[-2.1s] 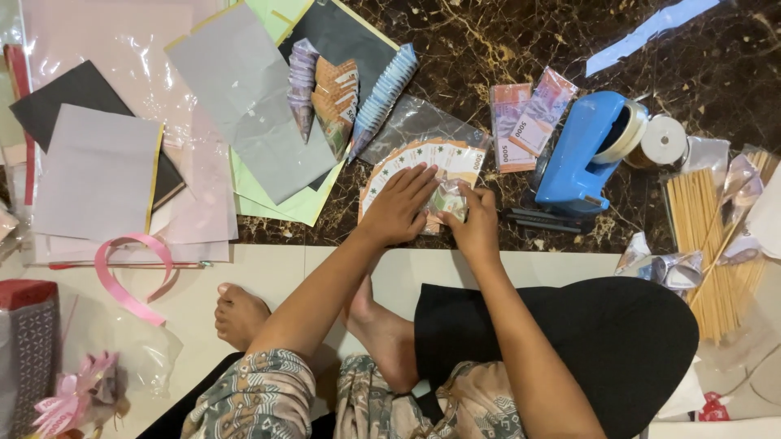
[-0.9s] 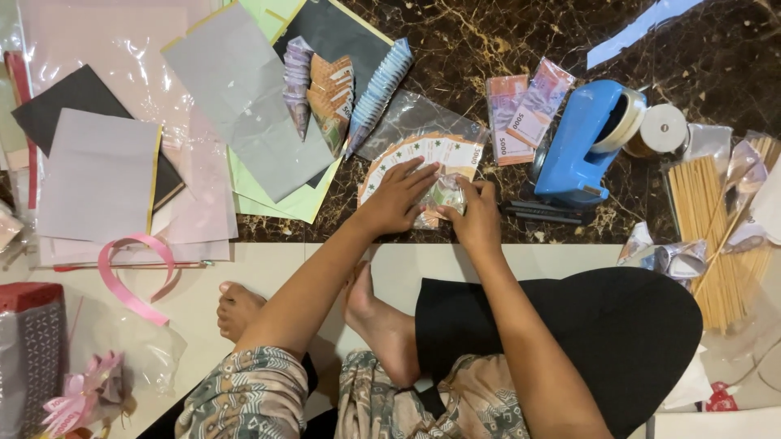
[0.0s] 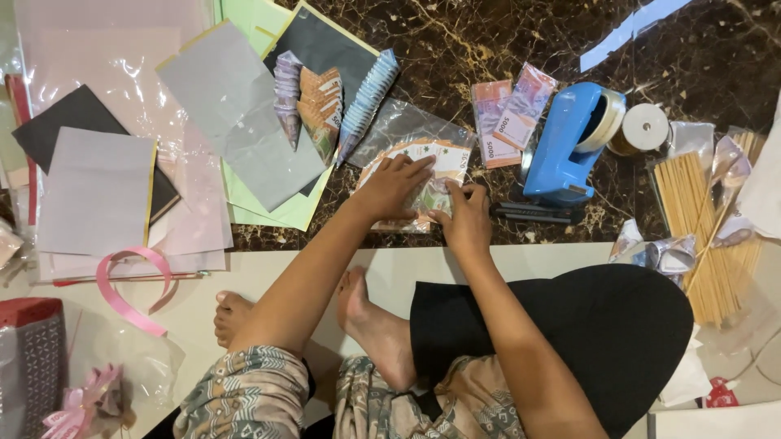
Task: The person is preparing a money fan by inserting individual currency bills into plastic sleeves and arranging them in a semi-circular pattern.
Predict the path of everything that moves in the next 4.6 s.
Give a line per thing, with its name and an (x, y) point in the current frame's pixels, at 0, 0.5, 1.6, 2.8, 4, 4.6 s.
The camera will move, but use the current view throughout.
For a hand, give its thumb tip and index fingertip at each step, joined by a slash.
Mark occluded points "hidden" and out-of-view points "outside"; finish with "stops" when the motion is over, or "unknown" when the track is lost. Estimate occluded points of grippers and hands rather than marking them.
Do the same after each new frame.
right hand: (429, 213)/(449, 187) (580, 177)/(612, 153) (573, 201)/(574, 202) (432, 190)/(435, 162) (422, 189)/(436, 165) (425, 196)/(426, 181)

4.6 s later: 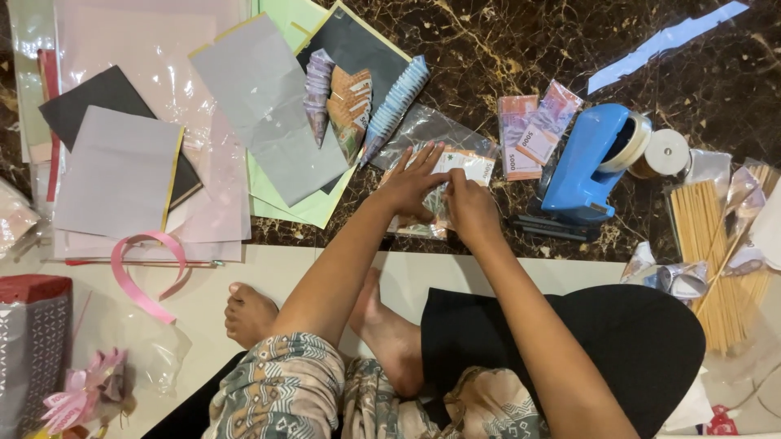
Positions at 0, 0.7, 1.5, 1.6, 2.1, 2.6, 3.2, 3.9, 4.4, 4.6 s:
fan of sleeved banknotes: (437, 187) (436, 189) (436, 188) (436, 188) (435, 188) (425, 193) stops
5000 banknote in plastic sleeve: (549, 123) (549, 123) (549, 123) (549, 123) (549, 123) (546, 124) (569, 126) (463, 193) (454, 191) (459, 184)
left hand: (433, 222)/(451, 177) (432, 223)/(452, 173) (433, 223)/(453, 173) (431, 223)/(452, 173) (433, 222)/(452, 174) (437, 223)/(442, 170) (437, 225)/(431, 171) (437, 226)/(431, 173) (435, 224)/(429, 169) (437, 223)/(431, 166)
right hand: (448, 198)/(450, 184) (445, 196)/(458, 173) (443, 192)/(464, 165) (445, 192)/(473, 166) (441, 200)/(460, 190) (510, 167)/(510, 150) (574, 141)/(586, 123) (481, 179)/(481, 148) (470, 221)/(471, 215) (477, 209)/(470, 200)

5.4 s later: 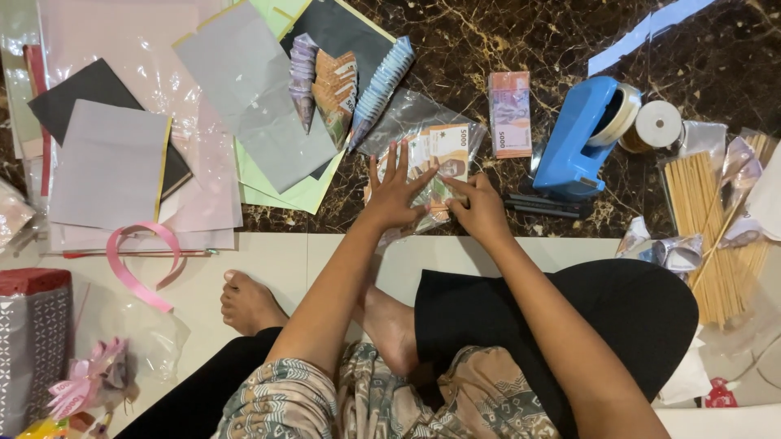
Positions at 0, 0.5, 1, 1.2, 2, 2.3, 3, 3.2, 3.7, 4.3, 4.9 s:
right hand: (449, 204)/(445, 183) (449, 207)/(446, 185) (448, 209)/(451, 178) (449, 208)/(455, 177) (449, 209)/(457, 181) (448, 209)/(457, 180) (447, 208)/(456, 182) (447, 210)/(457, 184) (440, 207)/(451, 179) (438, 207)/(443, 182) (462, 194)/(468, 172)

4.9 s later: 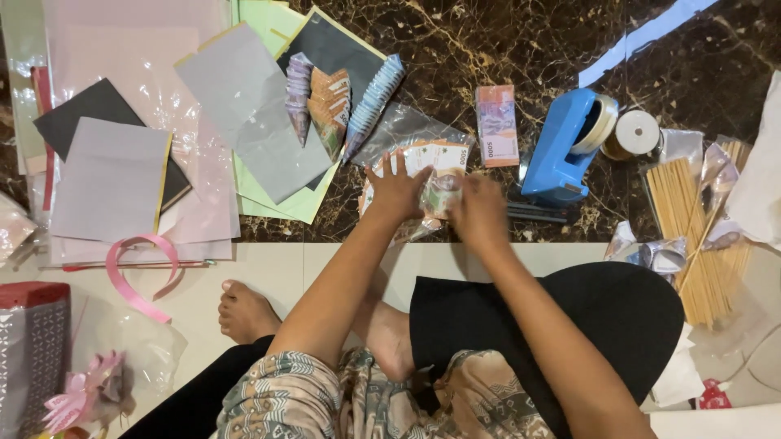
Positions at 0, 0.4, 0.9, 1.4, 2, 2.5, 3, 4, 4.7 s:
5000 banknote in plastic sleeve: (447, 182) (447, 182) (447, 181) (448, 180) (448, 182) hidden hidden (439, 174) (434, 172)
left hand: (422, 214)/(428, 168) (422, 214)/(429, 167) (420, 215)/(429, 168) (422, 212)/(430, 166) (422, 212)/(429, 166) (423, 213)/(429, 167) (422, 211)/(424, 170) (423, 213)/(415, 167) (421, 213)/(408, 167)
right hand: (453, 201)/(459, 179) (584, 168)/(588, 176) (590, 170)/(593, 176) (570, 191)/(574, 197) (468, 209)/(464, 200) (431, 185)/(438, 161) (435, 176)/(437, 146) (484, 160)/(505, 140) (513, 152)/(517, 152)

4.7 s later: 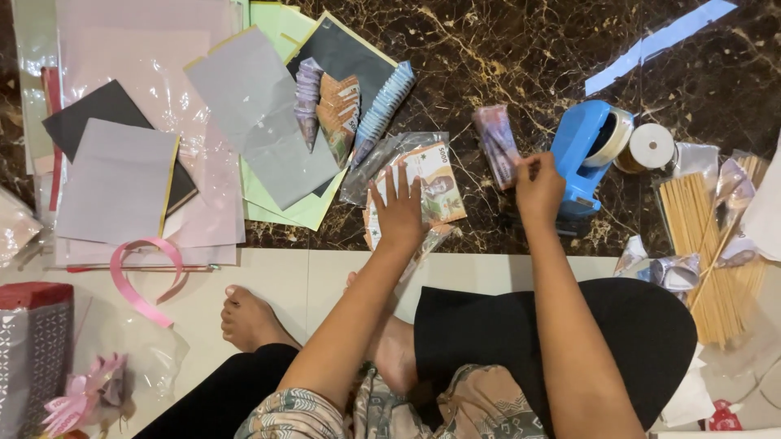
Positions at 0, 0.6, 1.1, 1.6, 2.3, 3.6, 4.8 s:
5000 banknote in plastic sleeve: (498, 146) (505, 148) (511, 158) (448, 192) (462, 186) (451, 186) (453, 182)
left hand: (427, 226)/(415, 179) (426, 227)/(414, 180) (425, 227)/(415, 181) (427, 225)/(415, 181) (429, 227)/(417, 180) (435, 220)/(440, 183) (436, 219)/(440, 184)
right hand: (523, 165)/(528, 166) (505, 175)/(505, 166) (497, 185)/(497, 161) (442, 189)/(452, 173) (477, 184)/(490, 168) (437, 213)/(456, 184) (436, 209)/(459, 180)

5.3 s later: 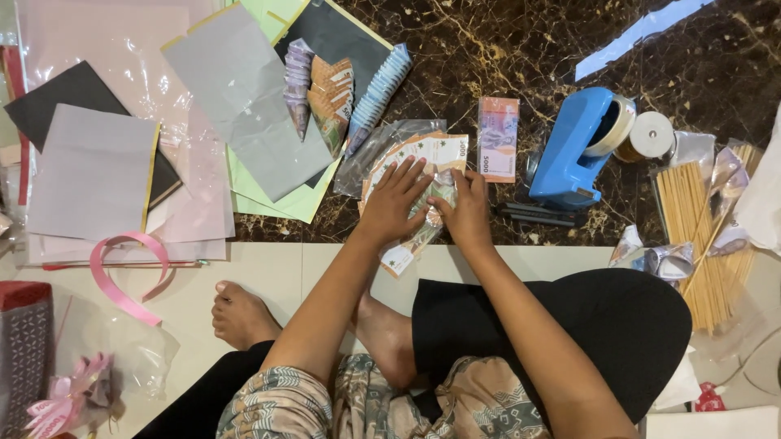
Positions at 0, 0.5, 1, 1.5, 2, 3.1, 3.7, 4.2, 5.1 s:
right hand: (428, 200)/(452, 172) (428, 202)/(451, 172) (430, 200)/(451, 172) (435, 212)/(445, 178) (459, 202)/(467, 178) (587, 197)/(582, 198) (569, 206)/(573, 205) (471, 203)/(467, 194) (434, 180)/(446, 145)

